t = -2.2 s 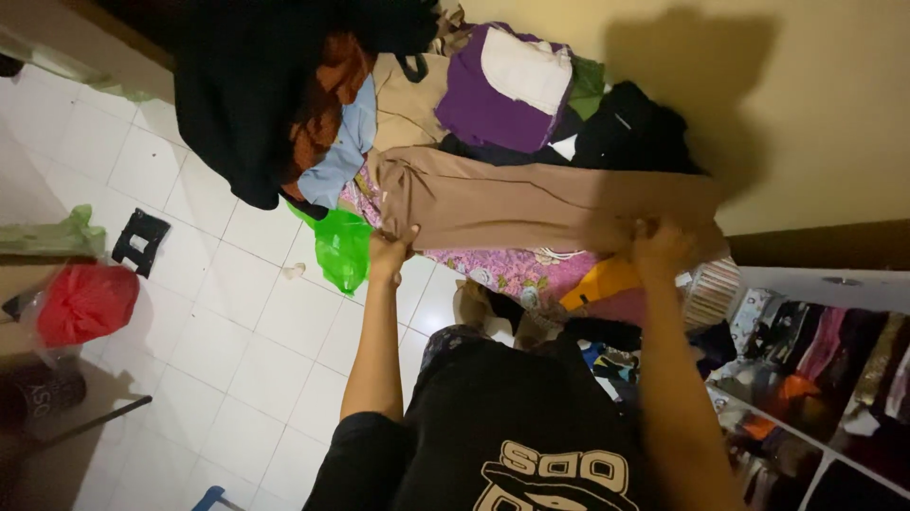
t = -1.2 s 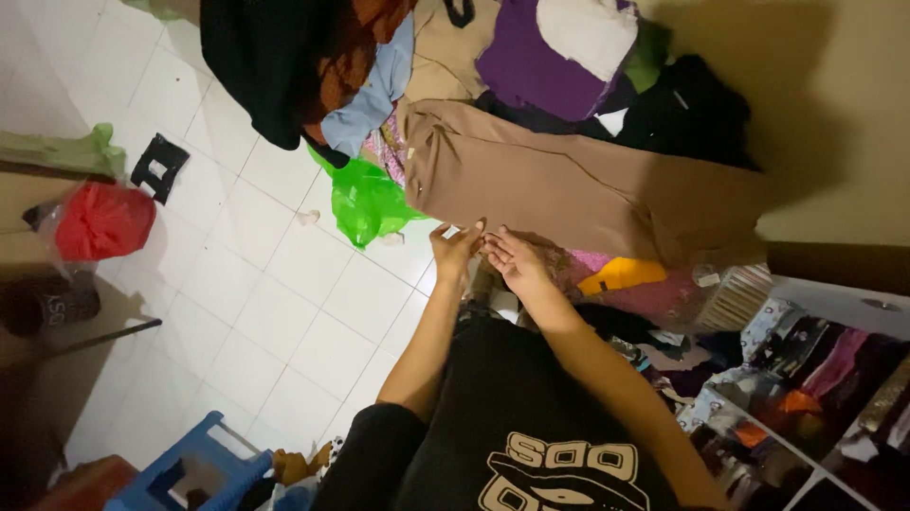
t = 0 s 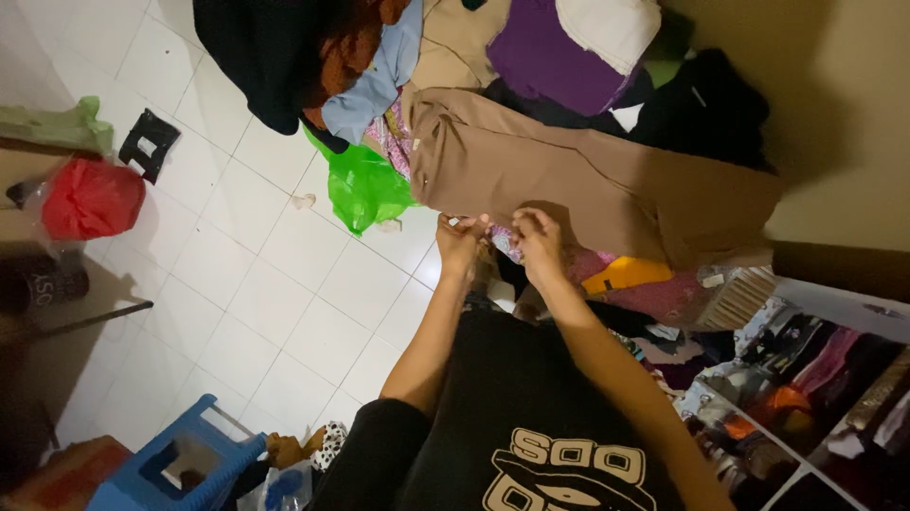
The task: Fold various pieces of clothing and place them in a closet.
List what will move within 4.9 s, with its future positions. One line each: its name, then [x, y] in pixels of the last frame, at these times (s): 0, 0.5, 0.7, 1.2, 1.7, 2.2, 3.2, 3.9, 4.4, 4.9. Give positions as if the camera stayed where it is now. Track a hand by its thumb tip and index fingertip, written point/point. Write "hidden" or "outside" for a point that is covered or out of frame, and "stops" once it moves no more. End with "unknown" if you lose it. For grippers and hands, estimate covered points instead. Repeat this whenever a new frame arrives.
light brown trousers: [586, 185] [581, 190] [582, 193] [603, 203] [532, 173] [536, 193] [551, 207] [556, 182] [540, 167] [490, 156]
left hand: [486, 217]/[464, 208] [474, 220]/[456, 211] [469, 222]/[447, 213] [465, 227]/[435, 210] [444, 173]/[479, 169] [467, 186]/[451, 153] [471, 215]/[443, 171] [572, 263]/[589, 234] [577, 259]/[587, 232] [518, 221]/[517, 213]
right hand: [518, 216]/[516, 216] [533, 226]/[512, 226] [613, 222]/[604, 215] [815, 244]/[808, 219] [500, 211]/[507, 164] [596, 230]/[638, 219] [659, 194]/[663, 189] [661, 236]/[658, 253] [626, 232]/[615, 237] [553, 174]/[544, 144]

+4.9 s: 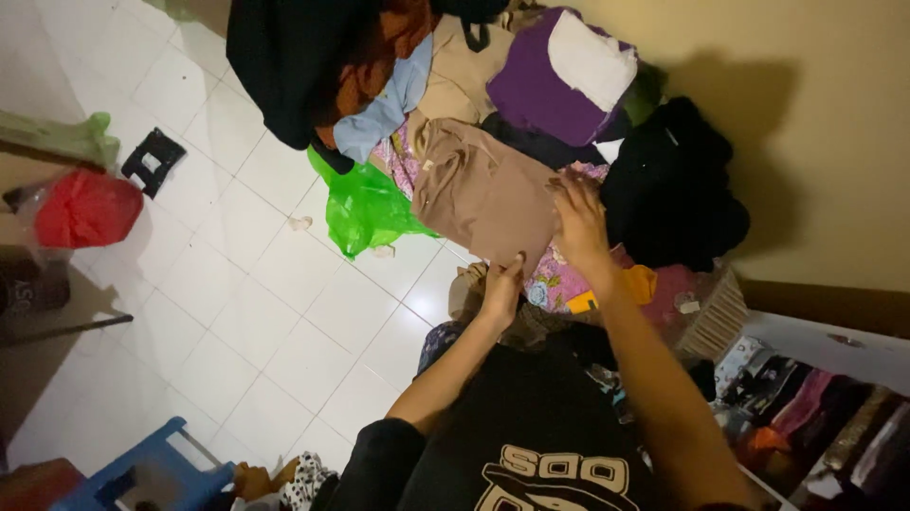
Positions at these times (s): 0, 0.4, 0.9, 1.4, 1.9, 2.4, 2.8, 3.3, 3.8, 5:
light brown trousers: [491, 194] [490, 197] [522, 221] [519, 221] [524, 269] [645, 291] outside outside hidden hidden
left hand: [517, 256]/[516, 249] [508, 266]/[483, 245] [519, 294]/[509, 268] [500, 246]/[483, 234] [503, 285]/[501, 276] [659, 331]/[645, 298] outside outside outside outside
right hand: [556, 212]/[548, 184] [563, 223]/[543, 203] [584, 256]/[579, 246] [549, 196]/[567, 198] [568, 247]/[585, 248] [594, 332]/[661, 296] outside outside unknown

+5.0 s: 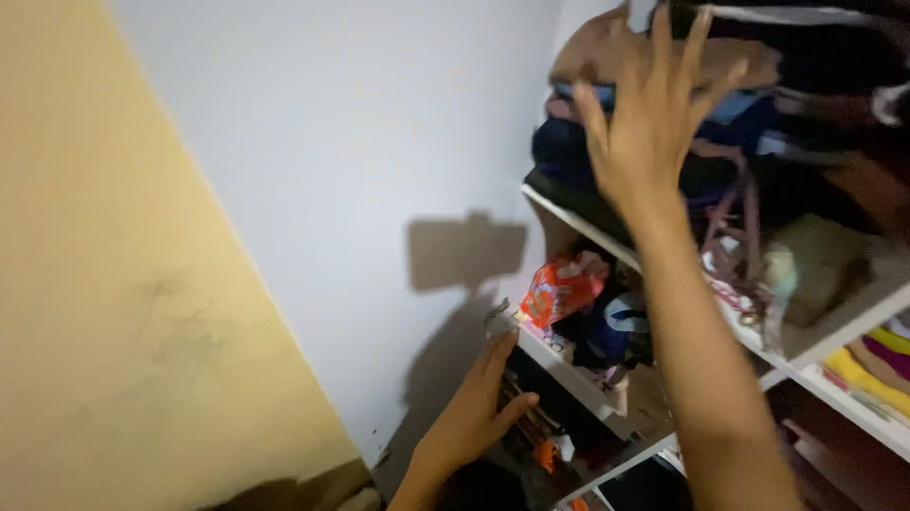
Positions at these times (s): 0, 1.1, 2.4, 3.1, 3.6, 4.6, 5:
left hand: [533, 399]/[511, 333] outside outside outside outside outside outside
right hand: [579, 96]/[621, 40] outside outside outside outside outside outside

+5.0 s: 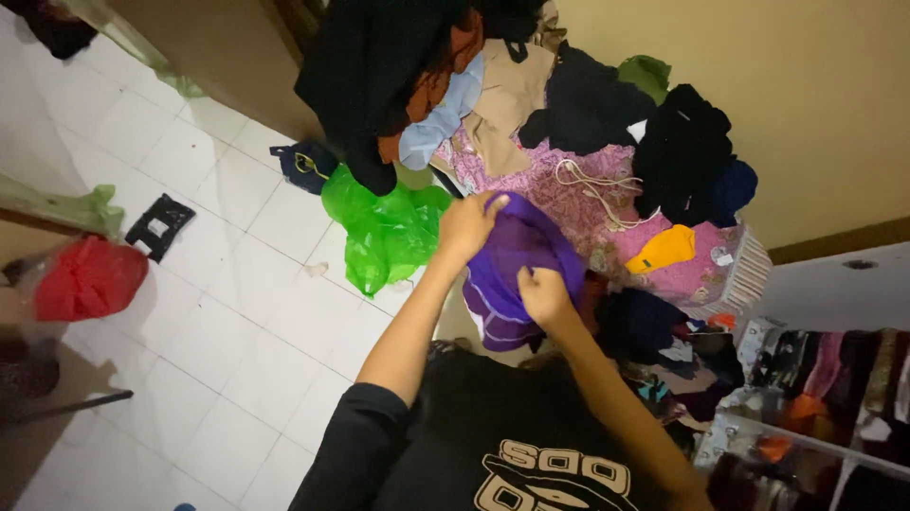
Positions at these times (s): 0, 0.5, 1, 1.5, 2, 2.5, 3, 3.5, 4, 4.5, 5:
purple shorts: [519, 270] [537, 238] [516, 237] [532, 223] [559, 250] [563, 268] [533, 262] [541, 218] [521, 297] [523, 237] [537, 279]
left hand: [507, 196]/[497, 193] [505, 267]/[523, 264] [421, 200]/[413, 184] [561, 277]/[589, 241] [606, 289]/[595, 293] [595, 303]/[582, 309] [514, 182]/[508, 191] [475, 189]/[481, 187] [497, 249]/[481, 223] [491, 241]/[483, 234] [487, 256]/[482, 232]
right hand: [531, 272]/[530, 282] [539, 290]/[541, 288] [620, 257]/[627, 245] [535, 275]/[534, 263] [564, 258]/[572, 244] [546, 258]/[542, 246] [527, 260]/[514, 253] [642, 188]/[670, 177] [522, 235]/[518, 215] [568, 196]/[557, 187] [576, 193]/[572, 185]

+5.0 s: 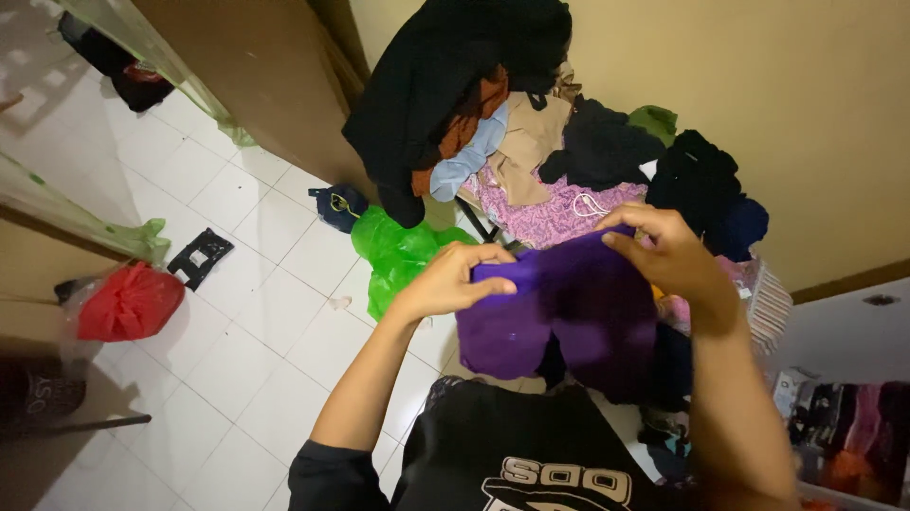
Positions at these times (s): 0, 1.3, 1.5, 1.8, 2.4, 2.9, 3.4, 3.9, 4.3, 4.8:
purple shorts: [557, 312] [540, 314] [521, 314] [536, 320] [527, 308] [531, 304] [507, 285] [511, 285] [510, 268] [492, 270]
left hand: [512, 285]/[510, 263] [522, 280]/[516, 265] [519, 272]/[514, 258] [518, 272]/[517, 251] [514, 262]/[514, 244] [512, 254]/[506, 229] [487, 216]/[483, 200] [460, 215]/[460, 209] [465, 221]/[456, 218] [470, 235]/[453, 242]
right hand: [604, 240]/[600, 232] [543, 274]/[542, 265] [540, 276]/[531, 266] [539, 270]/[543, 264] [546, 273]/[546, 260] [551, 257]/[544, 239] [538, 308]/[534, 264] [556, 293]/[560, 274] [554, 279]/[563, 261] [545, 263]/[546, 238]

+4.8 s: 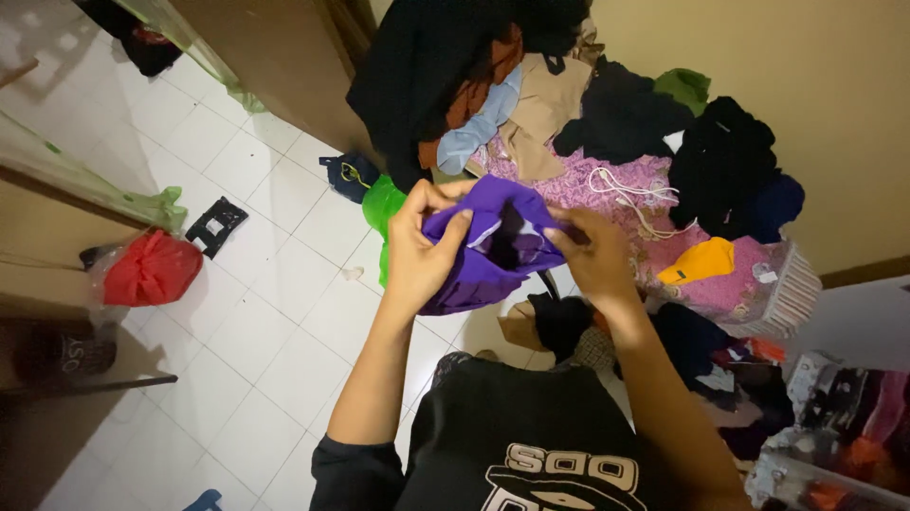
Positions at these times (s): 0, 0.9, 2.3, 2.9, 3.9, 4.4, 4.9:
purple shorts: [491, 244] [532, 265] [519, 287] [514, 240] [549, 205] [549, 213] [561, 245]
left hand: [466, 208]/[449, 215] [463, 213]/[463, 207] [500, 245]/[515, 228] [443, 230]/[462, 219] [456, 159]/[453, 162] [558, 213]/[509, 116] [515, 220]/[494, 172]
right hand: [546, 237]/[548, 211] [583, 223]/[589, 215] [549, 249]/[544, 231] [622, 215]/[610, 198] [629, 182]/[653, 169] [592, 179]/[564, 141] [582, 195]/[574, 190]

